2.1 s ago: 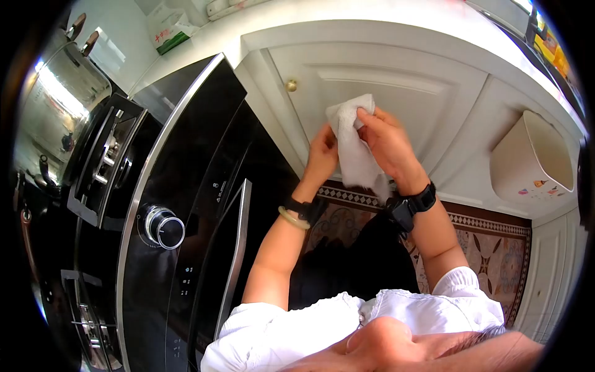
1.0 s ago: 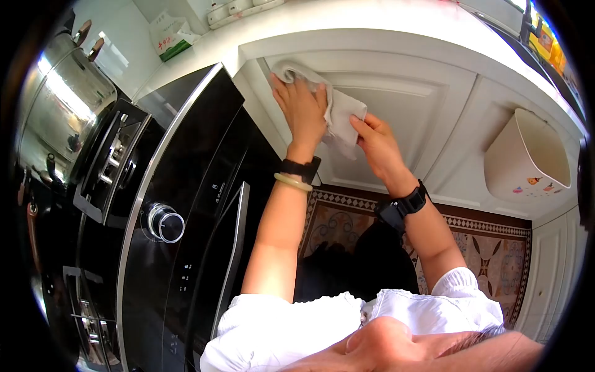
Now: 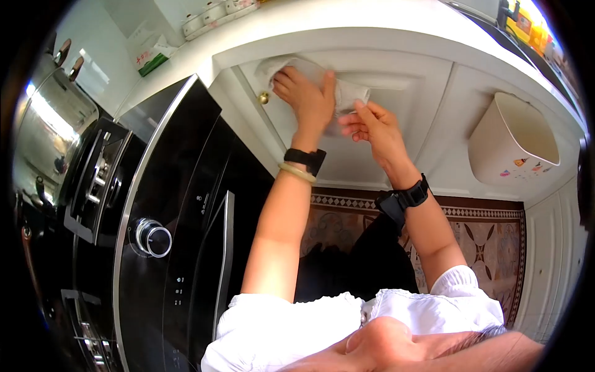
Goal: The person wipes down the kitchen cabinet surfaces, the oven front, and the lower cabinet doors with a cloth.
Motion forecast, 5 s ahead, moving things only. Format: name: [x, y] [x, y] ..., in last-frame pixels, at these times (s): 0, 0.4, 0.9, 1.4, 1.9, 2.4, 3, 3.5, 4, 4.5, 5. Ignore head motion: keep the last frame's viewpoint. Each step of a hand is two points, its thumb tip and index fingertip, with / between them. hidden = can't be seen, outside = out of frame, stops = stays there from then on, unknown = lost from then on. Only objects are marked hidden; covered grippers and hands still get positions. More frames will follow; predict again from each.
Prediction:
white cleaning cloth: [318, 82] [310, 85] [371, 70] [325, 88] [327, 151] [394, 107] [335, 123] [330, 171] [362, 159] [348, 166] [333, 181]
left hand: [335, 77]/[292, 66] [315, 71]/[271, 68] [390, 89]/[362, 63] [331, 99]/[308, 83] [328, 158]/[313, 145] [393, 123]/[389, 105] [341, 131]/[314, 110] [343, 176]/[326, 163] [399, 165]/[404, 149] [355, 178]/[363, 165] [326, 178]/[314, 168]
right hand: [361, 104]/[352, 112] [346, 110]/[339, 102] [387, 111]/[405, 87] [334, 127]/[336, 93] [326, 174]/[332, 150] [387, 141]/[399, 126] [358, 166]/[365, 145] [351, 175]/[348, 172] [380, 171]/[371, 168] [362, 173]/[345, 173] [341, 186]/[336, 185]

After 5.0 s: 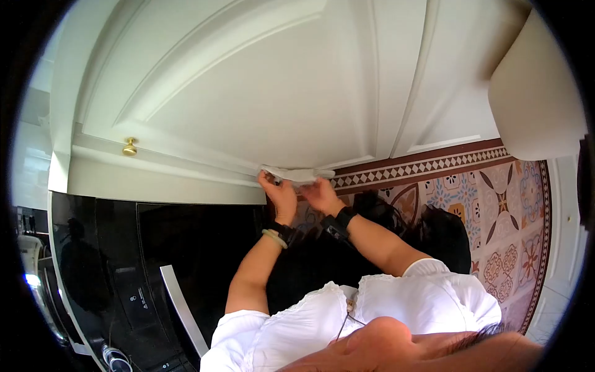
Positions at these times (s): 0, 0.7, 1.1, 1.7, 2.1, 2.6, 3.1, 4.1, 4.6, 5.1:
white cleaning cloth: [297, 175] [314, 176] [286, 183] [327, 149] outside [441, 107] [443, 91] [425, 125] [441, 135] [434, 135]
left hand: [286, 176]/[267, 169] [292, 176]/[289, 176] [262, 183]/[266, 181] [272, 161]/[264, 152] outside [397, 122]/[408, 102] [390, 133]/[397, 111] [409, 146]/[426, 133] [436, 148]/[446, 135] [441, 146]/[444, 140]
right hand: [311, 175]/[305, 175] [331, 169]/[331, 166] [295, 178]/[292, 177] [356, 149]/[368, 131] unknown

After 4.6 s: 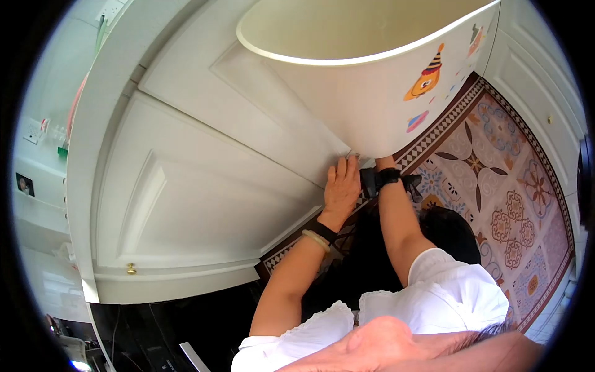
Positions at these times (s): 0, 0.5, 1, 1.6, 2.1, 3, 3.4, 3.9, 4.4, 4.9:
white cleaning cloth: [356, 158] [350, 162] [344, 166] [337, 175] [408, 140] [347, 190] [379, 162] [424, 113] [370, 106] [253, 106]
left hand: [350, 176]/[353, 159] [353, 172]/[353, 165] [334, 188]/[336, 182] [324, 199]/[327, 194] [360, 179]/[363, 174] [310, 205]/[313, 199] [344, 184]/[348, 178] [375, 160]/[380, 152] [346, 185]/[352, 170] [285, 213]/[285, 209]
right hand: [376, 119]/[383, 113] [357, 127]/[367, 115] [366, 141]/[370, 140] [347, 158]/[355, 150] [389, 132]/[388, 128] [338, 181]/[332, 181] [372, 156]/[365, 154] [392, 104]/[396, 97] [335, 141]/[336, 126] [238, 160]/[240, 133]

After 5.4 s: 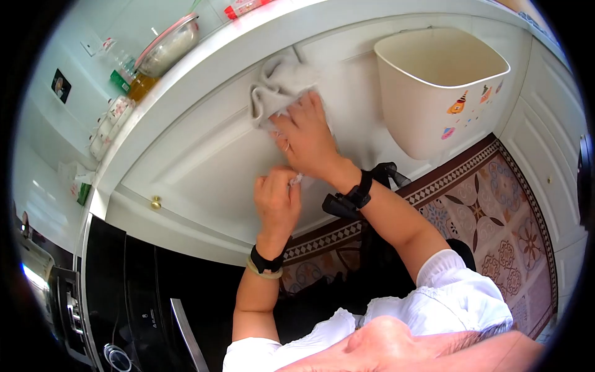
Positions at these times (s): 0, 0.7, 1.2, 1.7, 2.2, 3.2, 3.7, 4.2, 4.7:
white cleaning cloth: [282, 98] [343, 114] [447, 166] [468, 34] [484, 48] [480, 46] [481, 51] [468, 38] [458, 90]
left hand: [295, 179]/[295, 178] [313, 179]/[312, 176] [432, 207]/[437, 196] [462, 185]/[461, 170] [539, 146]/[534, 126] [510, 28]/outside [506, 33]/outside [502, 39]/outside [502, 39]/outside
right hand: [278, 137]/[274, 120] [337, 126]/[340, 116] [466, 149]/[457, 140] [477, 49]/[479, 47] [487, 52]/[487, 37] [483, 47]/[482, 36] [481, 42]/[479, 32] [475, 47]/[467, 45] [460, 96]/[451, 87]

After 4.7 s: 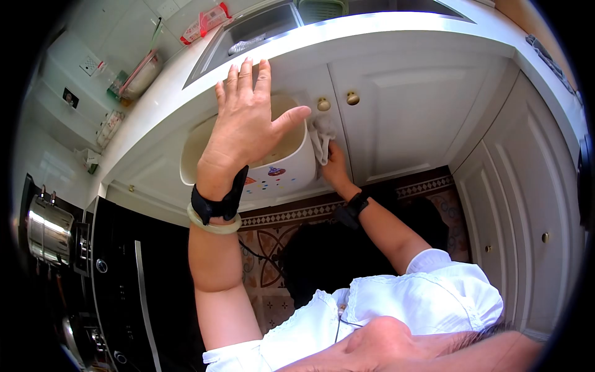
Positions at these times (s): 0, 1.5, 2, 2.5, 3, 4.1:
white cleaning cloth: [322, 139] [447, 149] [362, 173] [379, 103] [466, 103] [387, 127]
left hand: [306, 112]/[261, 62] [301, 126]/[270, 59] [295, 131]/[271, 60] [300, 136]/[268, 60] [299, 137]/[268, 59] [306, 143]/[268, 52]
right hand: [317, 148]/[315, 136] [439, 137]/[435, 136] [370, 159]/[370, 157] [410, 81]/[392, 72] [447, 94]/[449, 92] [416, 95]/[399, 89]

